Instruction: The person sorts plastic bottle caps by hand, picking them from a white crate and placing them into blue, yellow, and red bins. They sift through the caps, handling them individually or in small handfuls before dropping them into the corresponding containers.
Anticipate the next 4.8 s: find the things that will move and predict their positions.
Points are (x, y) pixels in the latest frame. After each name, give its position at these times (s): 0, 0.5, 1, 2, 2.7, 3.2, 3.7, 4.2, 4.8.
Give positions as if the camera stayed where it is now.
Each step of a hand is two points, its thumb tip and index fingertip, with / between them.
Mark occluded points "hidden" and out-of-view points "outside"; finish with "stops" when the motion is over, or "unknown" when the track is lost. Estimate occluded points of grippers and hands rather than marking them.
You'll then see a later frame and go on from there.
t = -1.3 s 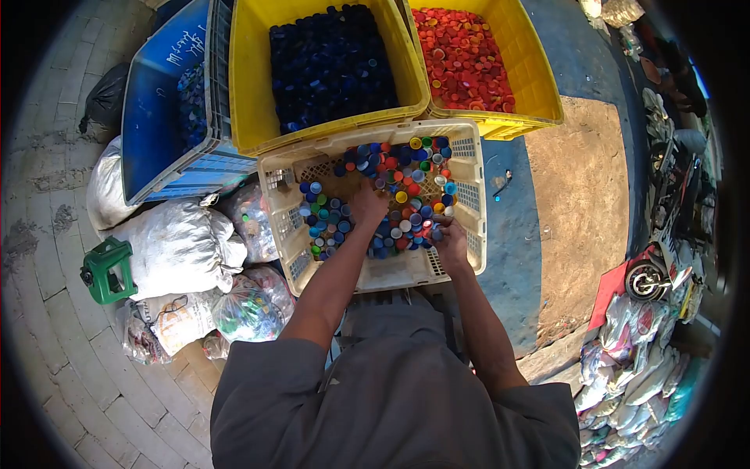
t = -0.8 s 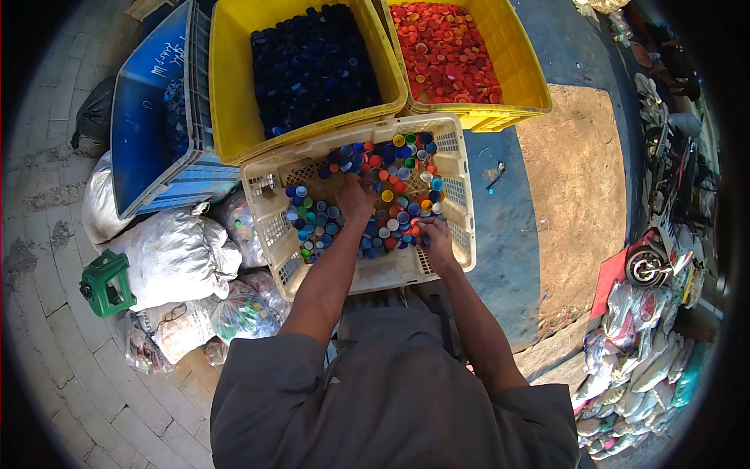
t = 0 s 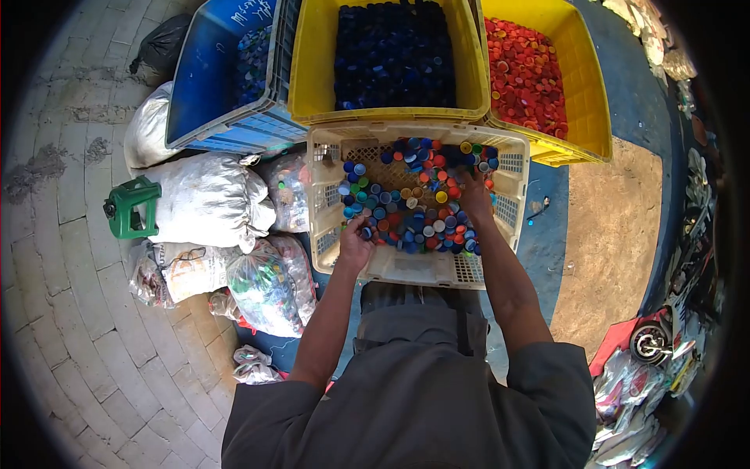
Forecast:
handful of light blue bottle caps: (366, 232) (367, 234) (379, 209) (353, 227) (352, 219) (344, 209) hidden hidden hidden
handful of pale blue and clear bottle caps: hidden hidden (464, 232) hidden (419, 210) (381, 202) hidden hidden hidden
left hand: (361, 218)/(365, 218) (368, 218)/(367, 222) (386, 215)/(378, 199) (348, 208)/(358, 208) (342, 211)/(354, 201) (322, 196)/(340, 192) (257, 162)/(275, 151) (375, 232)/(383, 236) (366, 234)/(370, 235)
right hand: (467, 191)/(463, 174) (462, 190)/(465, 178) (469, 228)/(464, 216) (405, 214)/(418, 197) (429, 200)/(413, 187) (388, 180)/(375, 183) (396, 120)/(396, 109) (432, 215)/(434, 202) (421, 203)/(425, 190)

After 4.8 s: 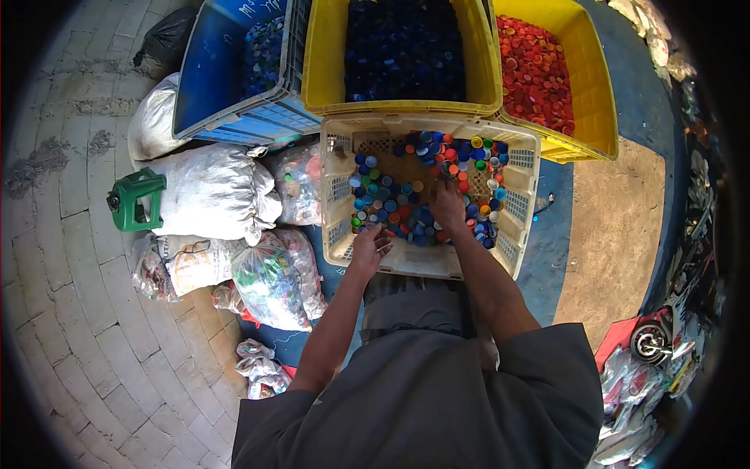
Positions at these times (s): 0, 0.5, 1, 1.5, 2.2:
small bunch of gold bottle caps: (417, 186) (418, 187) (419, 192) (398, 205) (404, 221)
small bunch of gold bottle caps: hidden (471, 212) (476, 235) hidden hidden
left hand: (378, 226)/(382, 227) (416, 196)/(412, 178) (422, 190)/(418, 178) (390, 196)/(398, 195) (409, 200)/(411, 209)
right hand: (432, 196)/(436, 183) (483, 211)/(474, 201) (481, 224)/(475, 224) (457, 200)/(470, 199) (456, 196)/(463, 196)

